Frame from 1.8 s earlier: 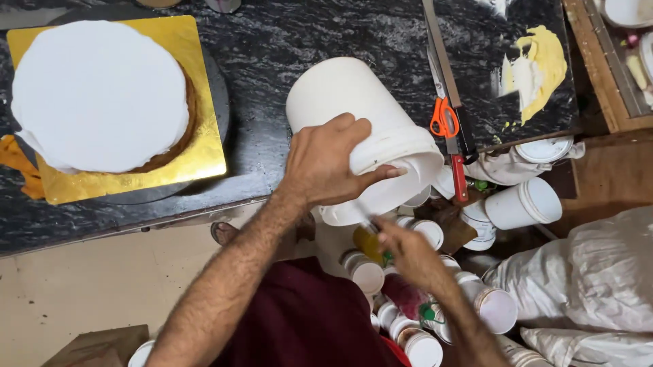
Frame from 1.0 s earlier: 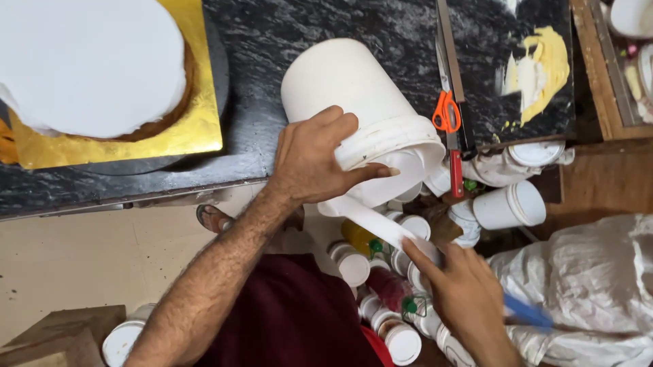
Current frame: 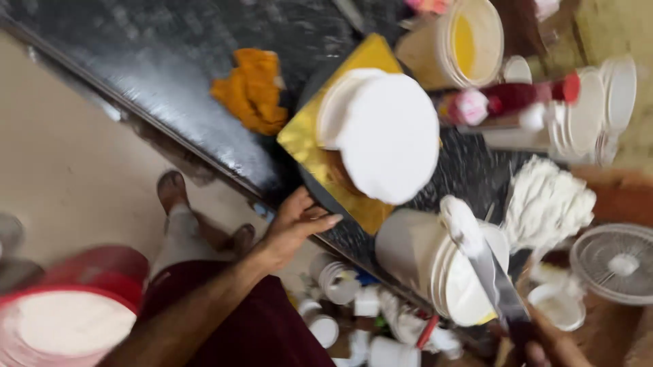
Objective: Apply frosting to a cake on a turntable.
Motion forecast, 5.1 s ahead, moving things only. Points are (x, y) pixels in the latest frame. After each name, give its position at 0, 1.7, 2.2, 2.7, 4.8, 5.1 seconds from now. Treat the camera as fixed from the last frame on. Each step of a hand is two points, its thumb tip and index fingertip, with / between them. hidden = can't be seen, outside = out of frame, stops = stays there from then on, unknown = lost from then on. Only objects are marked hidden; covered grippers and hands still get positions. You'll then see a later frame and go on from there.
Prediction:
white frosting bucket: (441, 263) (441, 263) (441, 263) (441, 263) (438, 304) (439, 278)
metal icing spatula with blue handle: (492, 277) hidden (397, 164) (488, 358) outside (454, 311)
frosted cake on gold board: (375, 136) (361, 176) (366, 165) (362, 157) (362, 157) (381, 144)
dark round cake turntable: (347, 148) (336, 170) (341, 164) (326, 165) (326, 165) (346, 155)
left hand: (336, 224)/(330, 192) (303, 196)/(294, 183) (297, 157)/(295, 151) (403, 306)/(383, 301) (448, 303)/(431, 300) (366, 240)/(361, 214)

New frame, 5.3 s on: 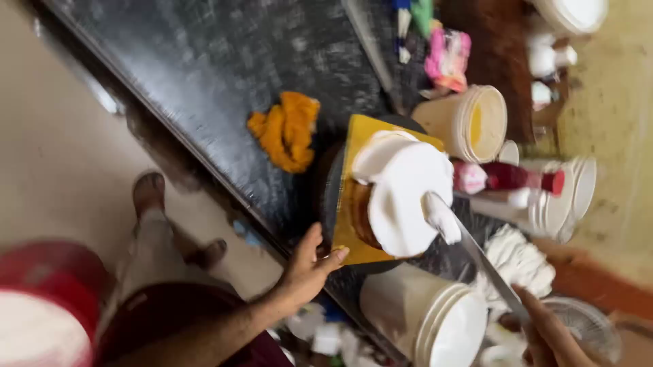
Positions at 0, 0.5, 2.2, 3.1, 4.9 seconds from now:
white frosting bucket: (423, 316) (423, 316) (423, 316) (463, 344) (440, 316)
metal icing spatula with blue handle: (485, 265) (379, 220) hidden outside (514, 235)
frosted cake on gold board: (398, 194) (373, 205) (403, 196) (403, 196) (440, 202)
dark round cake turntable: (362, 194) (341, 198) (364, 194) (364, 194) (397, 198)
left hand: (340, 250)/(330, 232) (305, 242)/(299, 217) (319, 248)/(311, 247) outside (388, 263)/(375, 238)
right hand: (518, 325)/(514, 291) (438, 221)/(403, 201) unknown

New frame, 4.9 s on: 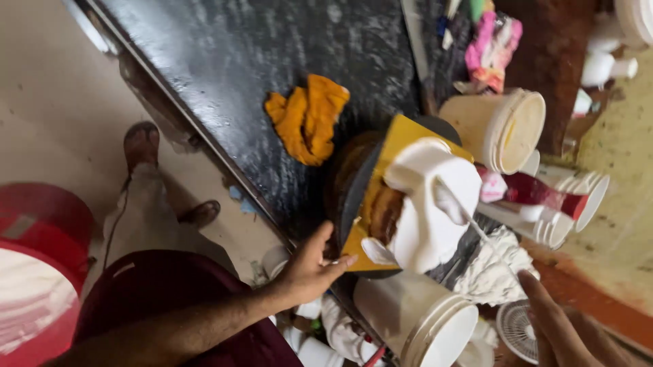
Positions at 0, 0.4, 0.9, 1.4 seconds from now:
metal icing spatula with blue handle: (492, 248) (422, 245) (428, 235) (454, 237)
frosted cake on gold board: (418, 202) (388, 207) (379, 210) (388, 224)
dark round cake turntable: (372, 189) (355, 189) (348, 193) (357, 204)
left hand: (350, 261)/(340, 230) (331, 251)/(329, 226) (329, 239)/(322, 206) (339, 256)/(330, 220)
right hand: (538, 320)/(530, 292) (501, 258)/(467, 220) (496, 276)/(457, 248) (508, 281)/(473, 248)

